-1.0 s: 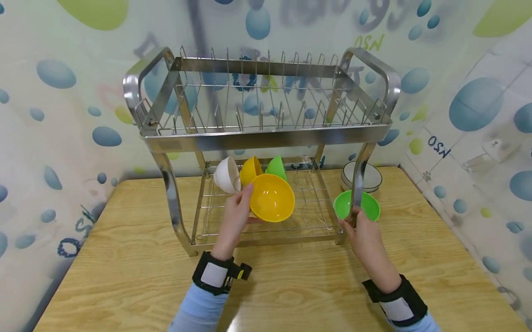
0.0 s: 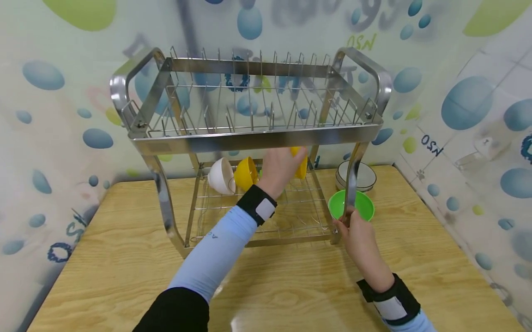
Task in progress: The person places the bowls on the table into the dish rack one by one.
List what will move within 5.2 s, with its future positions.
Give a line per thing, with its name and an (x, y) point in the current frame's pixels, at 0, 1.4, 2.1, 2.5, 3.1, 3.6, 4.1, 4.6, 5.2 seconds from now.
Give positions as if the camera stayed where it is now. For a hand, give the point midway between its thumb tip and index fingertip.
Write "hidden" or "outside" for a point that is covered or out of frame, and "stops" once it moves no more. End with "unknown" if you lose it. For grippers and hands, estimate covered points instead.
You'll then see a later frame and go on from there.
yellow plastic bowl: (299, 162) (306, 163) (304, 169) (304, 177) (300, 174) (296, 172) stops
left hand: (297, 148) (302, 163) (302, 166) (303, 168) (303, 162) (312, 181) (299, 193) (283, 200) (267, 203)
right hand: (335, 219) (334, 218) (334, 219) (335, 219) (335, 218) (334, 217) (339, 205) (359, 194) (375, 197)

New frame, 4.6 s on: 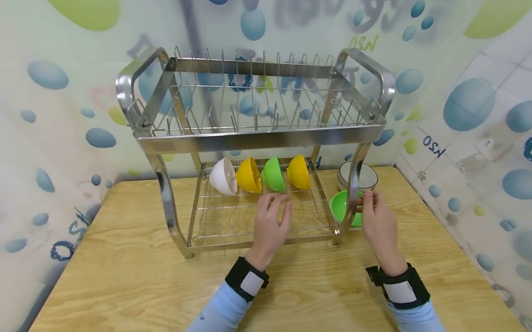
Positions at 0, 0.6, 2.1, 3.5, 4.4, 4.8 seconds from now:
green plastic bowl: (352, 208) (352, 208) (353, 208) (356, 207) (388, 198) (393, 200)
left hand: (286, 200) (269, 203) (212, 202) (217, 198) (227, 190) (233, 189)
right hand: (361, 194) (377, 197) (368, 214) (371, 198) (412, 195) (419, 194)

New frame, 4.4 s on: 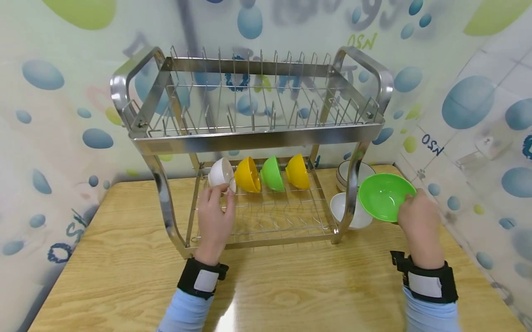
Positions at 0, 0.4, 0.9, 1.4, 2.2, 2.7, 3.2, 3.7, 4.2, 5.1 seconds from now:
green plastic bowl: (387, 197) (392, 199) (381, 203) (361, 210) (333, 216) (310, 223) (298, 220) (292, 218) (289, 216) (278, 211)
left hand: (226, 190) (232, 189) (242, 191) (251, 194) (261, 198) (263, 199) (264, 201) (265, 201) (266, 202) (261, 196)
right hand: (411, 194) (418, 193) (403, 196) (380, 199) (349, 202) (324, 210) (313, 205) (307, 201) (303, 202) (291, 199)

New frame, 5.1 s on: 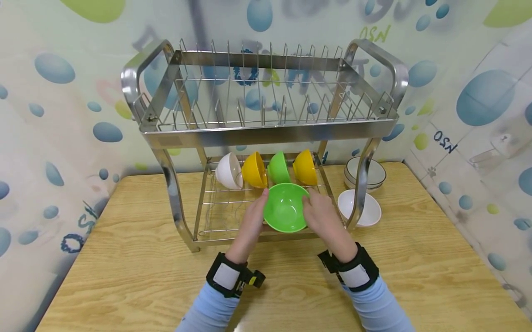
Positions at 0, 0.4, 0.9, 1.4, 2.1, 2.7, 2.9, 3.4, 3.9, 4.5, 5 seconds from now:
green plastic bowl: (286, 207) (286, 207) (286, 207) (286, 207) (284, 206) (283, 205) (282, 204) (262, 196) (243, 197) (229, 198) (226, 200)
left hand: (268, 192) (269, 194) (267, 195) (267, 195) (265, 195) (263, 195) (261, 192) (242, 184) (229, 183) (225, 187) (225, 189)
right hand: (299, 196) (299, 196) (312, 195) (338, 205) (352, 210) (344, 215) stops

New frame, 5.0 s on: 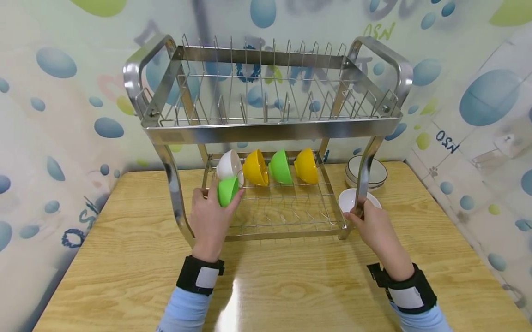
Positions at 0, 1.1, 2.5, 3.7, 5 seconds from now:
left hand: (226, 187) (226, 197) (226, 198) (233, 194) (219, 194)
right hand: (345, 212) (345, 213) (345, 213) (377, 193) (374, 214)

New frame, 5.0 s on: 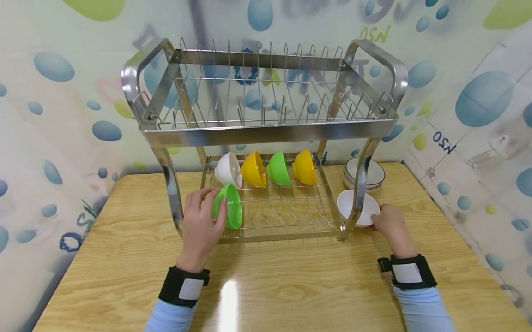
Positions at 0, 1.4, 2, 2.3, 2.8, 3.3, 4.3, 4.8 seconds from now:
white plastic bowl: (358, 207) (394, 196) (398, 199) (386, 204) (354, 211) (333, 214) (302, 216) (292, 214)
left hand: (217, 196) (231, 190) (244, 188) (253, 188) (266, 191) (271, 195) stops
right hand: (372, 215) (415, 198) (418, 194) (406, 196) (373, 200) (351, 203) (316, 203) (307, 201)

